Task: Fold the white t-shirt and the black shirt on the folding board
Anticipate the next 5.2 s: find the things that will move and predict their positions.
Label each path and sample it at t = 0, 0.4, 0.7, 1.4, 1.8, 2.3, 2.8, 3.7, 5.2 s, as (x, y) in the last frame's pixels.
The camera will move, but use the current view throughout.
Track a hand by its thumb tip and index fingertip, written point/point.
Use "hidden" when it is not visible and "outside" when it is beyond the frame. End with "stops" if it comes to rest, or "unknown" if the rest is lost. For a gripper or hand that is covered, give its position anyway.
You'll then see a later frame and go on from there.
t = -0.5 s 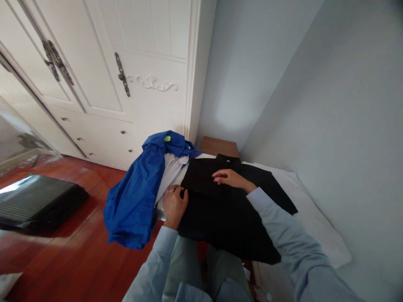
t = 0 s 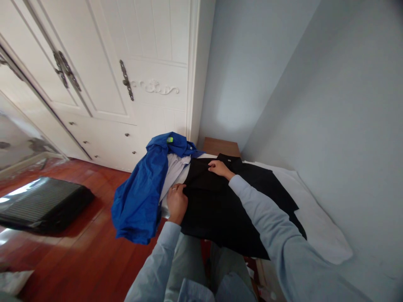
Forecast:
left hand: (180, 193)/(186, 186) (180, 194)/(186, 186) (180, 193)/(186, 190) (187, 189)/(187, 186) (186, 190)/(187, 186) (184, 191)/(187, 186) (185, 190)/(187, 187) (187, 187)/(187, 188) (182, 191)/(186, 186)
right hand: (209, 172)/(206, 169) (212, 175)/(214, 171) (219, 191)/(222, 181) (226, 182)/(222, 178) (217, 193)/(220, 175) (220, 188)/(220, 178) (221, 187)/(221, 175) (215, 192)/(216, 176) (215, 180)/(213, 173)

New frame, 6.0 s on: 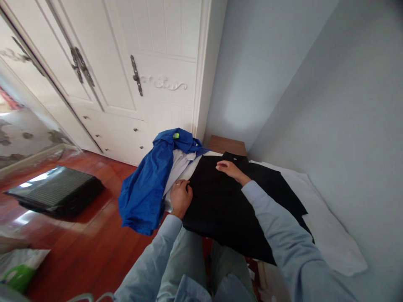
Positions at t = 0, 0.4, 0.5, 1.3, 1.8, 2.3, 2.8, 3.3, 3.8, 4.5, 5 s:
black collared shirt: (235, 205) (228, 207) (225, 207) (238, 199) (238, 206) (232, 205) (232, 209) (233, 218) (239, 223) (286, 289) (252, 180)
left hand: (187, 187)/(190, 183) (186, 187)/(190, 183) (187, 186)/(190, 182) (186, 186)/(189, 181) (189, 189)/(189, 183) (193, 227)/(186, 214) (187, 232)/(185, 233) (185, 249)/(181, 250) (188, 251)/(179, 234) (183, 229)/(178, 219) (206, 133)/(205, 135)
right hand: (215, 168)/(215, 165) (202, 157)/(201, 154) (200, 156)/(198, 153) (214, 205)/(210, 192) (290, 241)/(287, 230) (282, 264)/(283, 253) (287, 283)/(283, 271) (288, 298)/(282, 289) outside/(296, 301) outside (302, 155)/(300, 156)

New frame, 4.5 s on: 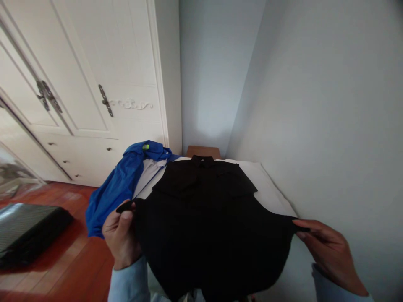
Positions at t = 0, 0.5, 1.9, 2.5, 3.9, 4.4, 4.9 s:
black collared shirt: (207, 226) (211, 172) (204, 176) (202, 180) (196, 187) (196, 186) hidden
left hand: (129, 200)/(129, 198) (168, 140)/(169, 142) (157, 184)/(156, 187) (154, 189)/(151, 192) (149, 197)/(140, 195) (151, 198)/(140, 194) unknown
right hand: (294, 227)/(291, 220) (243, 146)/(244, 147) (248, 195)/(249, 191) (249, 199)/(250, 196) (218, 165)/(217, 166) (221, 162)/(219, 162) (225, 208)/(221, 205)

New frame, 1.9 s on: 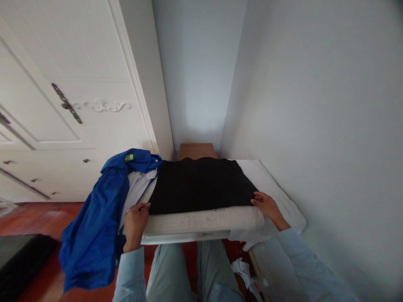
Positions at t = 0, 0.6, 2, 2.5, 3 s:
black collared shirt: (201, 185) (201, 192) (195, 198) (194, 198) hidden
left hand: (148, 204)/(148, 207) (145, 212)/(142, 215) (140, 224)/(129, 221) (142, 224)/(128, 220) unknown
right hand: (252, 200)/(252, 195) (255, 207)/(254, 202) (215, 168)/(214, 169) (218, 165)/(216, 165) (232, 227)/(225, 222)

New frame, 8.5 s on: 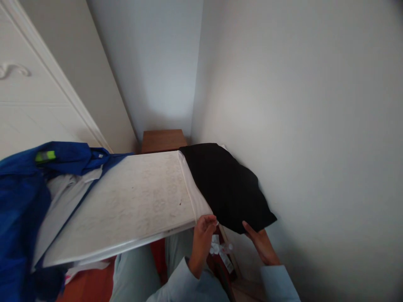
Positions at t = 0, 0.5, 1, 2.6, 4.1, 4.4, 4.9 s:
black collared shirt: (228, 186) (229, 194) (224, 197) (215, 193) stops
left hand: (216, 223)/(215, 220) (219, 224)/(222, 220) (214, 241)/(211, 242) (204, 188)/(202, 180) (199, 186)/(199, 180) stops
right hand: (244, 223)/(249, 211) (243, 226)/(238, 219) (253, 229)/(251, 227) (188, 156)/(189, 150) (217, 147)/(218, 145) (219, 147)/(220, 143) (222, 170)/(224, 163)

